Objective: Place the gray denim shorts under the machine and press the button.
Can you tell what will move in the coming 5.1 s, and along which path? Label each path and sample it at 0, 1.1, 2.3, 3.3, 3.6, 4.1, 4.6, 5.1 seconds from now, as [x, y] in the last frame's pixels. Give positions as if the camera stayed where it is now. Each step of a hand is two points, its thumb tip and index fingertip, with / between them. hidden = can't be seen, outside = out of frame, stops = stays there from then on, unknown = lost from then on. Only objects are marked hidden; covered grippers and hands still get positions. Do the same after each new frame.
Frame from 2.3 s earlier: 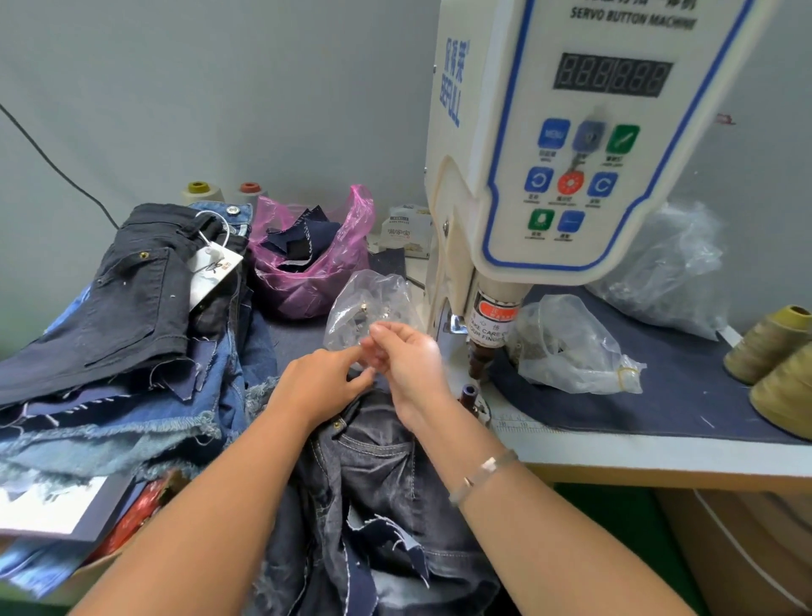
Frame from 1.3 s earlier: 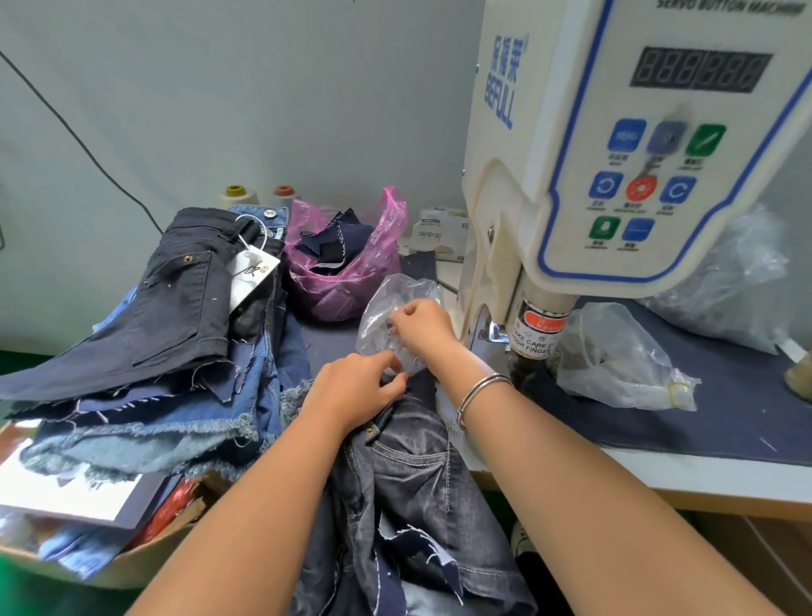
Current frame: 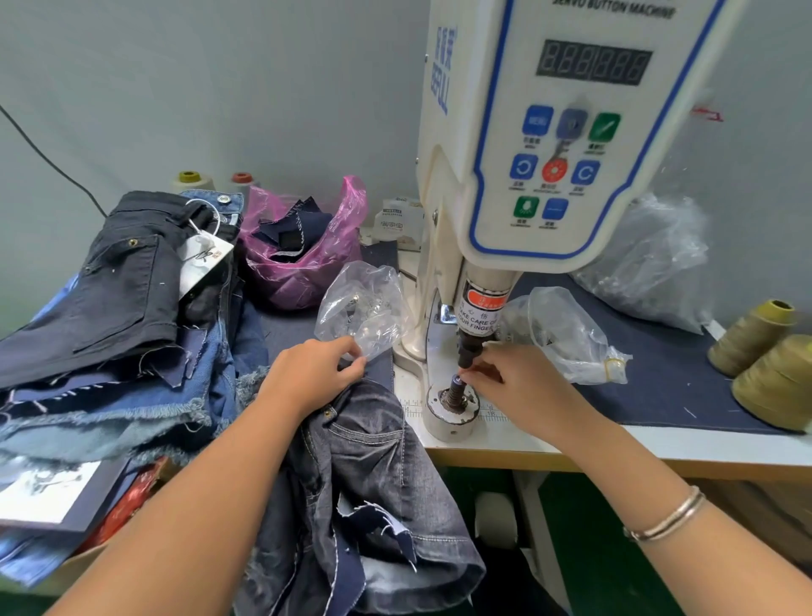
gray denim shorts: [362, 495] [394, 494] [445, 465] [441, 471] stops
left hand: [361, 355]/[356, 355] [425, 360]/[412, 353] [413, 386]/[420, 376] [409, 388]/[415, 375] [413, 388]/[425, 339] [408, 383]/[426, 354] [411, 365]/[428, 358] [411, 364]/[428, 357]
right hand: [457, 368]/[461, 373] [452, 505]/[404, 462] [462, 363]/[458, 343] [463, 373]/[462, 354] [463, 373]/[465, 351] [462, 370]/[461, 342] [458, 369]/[458, 345] [462, 369]/[459, 349]

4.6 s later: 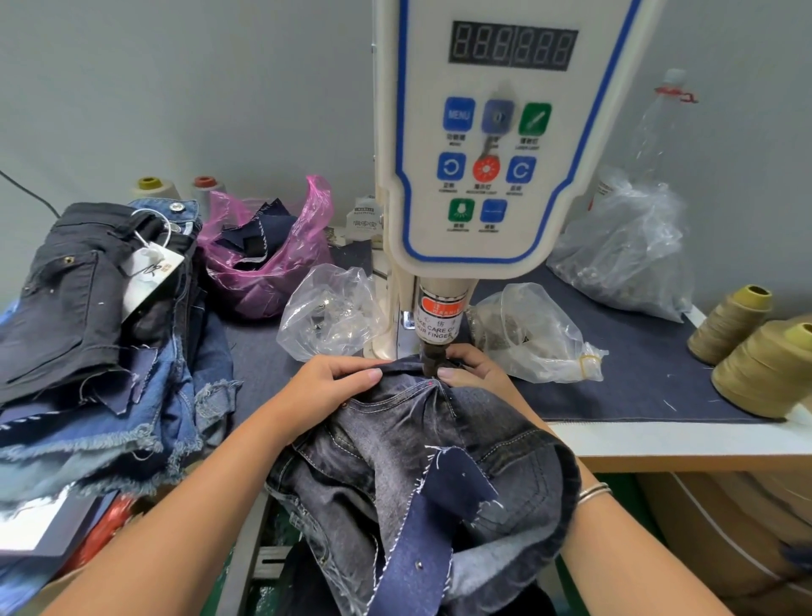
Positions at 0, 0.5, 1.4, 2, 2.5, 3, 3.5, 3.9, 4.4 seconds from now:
gray denim shorts: [422, 480] [422, 480] [421, 478] [430, 496] [434, 510] [554, 527] [605, 464] [493, 435] [607, 461]
left hand: [380, 372]/[397, 364] [380, 371]/[397, 363] [381, 374]/[398, 363] [396, 392]/[391, 409] [417, 417]/[414, 411] [412, 494]/[441, 476] [401, 482]/[395, 464] [346, 359]/[349, 337] [373, 440]/[401, 359]
right hand: [430, 374]/[428, 349] [433, 374]/[428, 353] [436, 376]/[432, 357] [456, 408]/[431, 379] [447, 403]/[442, 411] [544, 402]/[511, 400] [731, 267]/[720, 282] [663, 323]/[667, 317] [648, 197]/[649, 160]

